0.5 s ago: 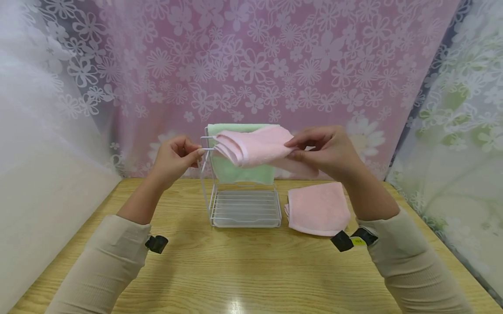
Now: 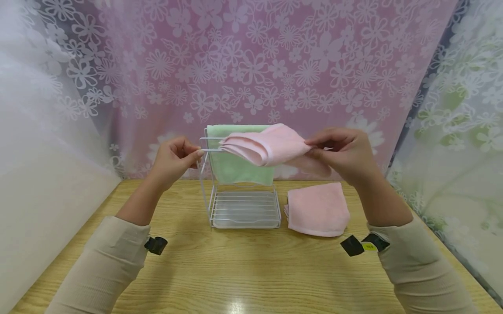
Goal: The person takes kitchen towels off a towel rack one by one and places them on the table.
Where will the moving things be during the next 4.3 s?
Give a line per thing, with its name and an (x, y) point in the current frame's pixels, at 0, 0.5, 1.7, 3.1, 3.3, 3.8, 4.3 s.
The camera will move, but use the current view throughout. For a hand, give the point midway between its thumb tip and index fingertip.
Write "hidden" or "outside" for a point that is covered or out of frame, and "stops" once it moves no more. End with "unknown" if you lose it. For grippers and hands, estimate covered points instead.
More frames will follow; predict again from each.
pink towel with white tag: (275, 147) (284, 144) (309, 142) (358, 173) (364, 176) (376, 184) (388, 190)
right hand: (313, 149) (329, 142) (361, 131) (391, 149) (393, 152) (404, 156) (416, 164)

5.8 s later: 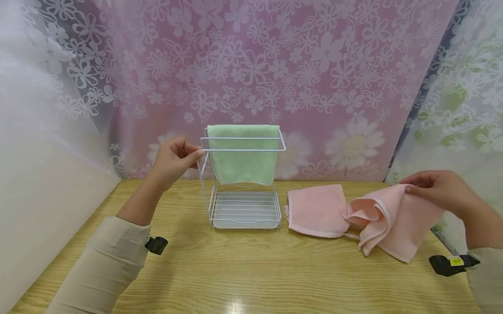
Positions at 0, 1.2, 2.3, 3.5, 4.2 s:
pink towel with white tag: (393, 220) (382, 209) (377, 212) (365, 209) (365, 209)
right hand: (404, 185) (385, 180) (385, 183) (371, 175) (358, 170)

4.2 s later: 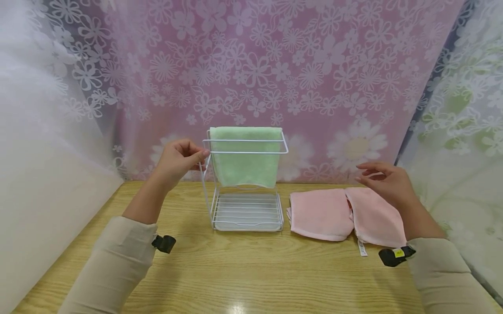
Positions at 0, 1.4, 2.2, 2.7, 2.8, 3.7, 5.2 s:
right hand: (361, 173) (341, 167) (332, 162) (323, 155) (320, 153) (304, 139) (284, 132)

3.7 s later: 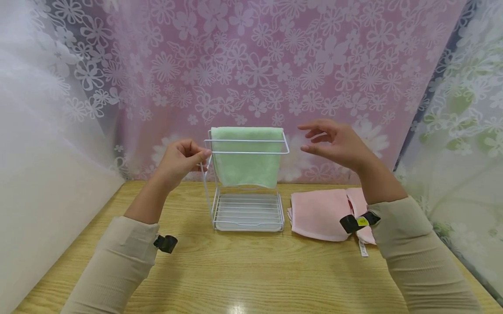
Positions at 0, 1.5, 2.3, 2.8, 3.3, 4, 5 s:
light green towel: (247, 157) (247, 157) (247, 157) (247, 157) (247, 157) (248, 156) (254, 146)
right hand: (305, 139) (286, 132) (274, 131) (266, 130) (259, 130) (257, 132) (267, 119)

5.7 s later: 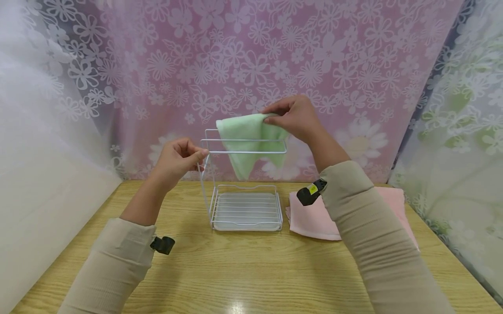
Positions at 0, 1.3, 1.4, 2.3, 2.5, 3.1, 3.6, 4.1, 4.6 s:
light green towel: (254, 140) (260, 132) (261, 132) (274, 126) (277, 126) (287, 128) (296, 133) (309, 130) (332, 129)
right hand: (269, 117) (281, 117) (281, 117) (301, 115) (306, 114) (320, 117) (330, 122) (349, 115) (376, 111)

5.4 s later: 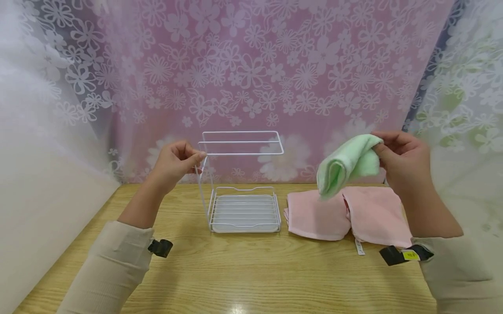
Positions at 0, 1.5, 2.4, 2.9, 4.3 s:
light green towel: (348, 163) (335, 224) (343, 253) (341, 261) (334, 259)
right hand: (375, 139) (352, 195) (366, 226) (373, 253) (367, 237)

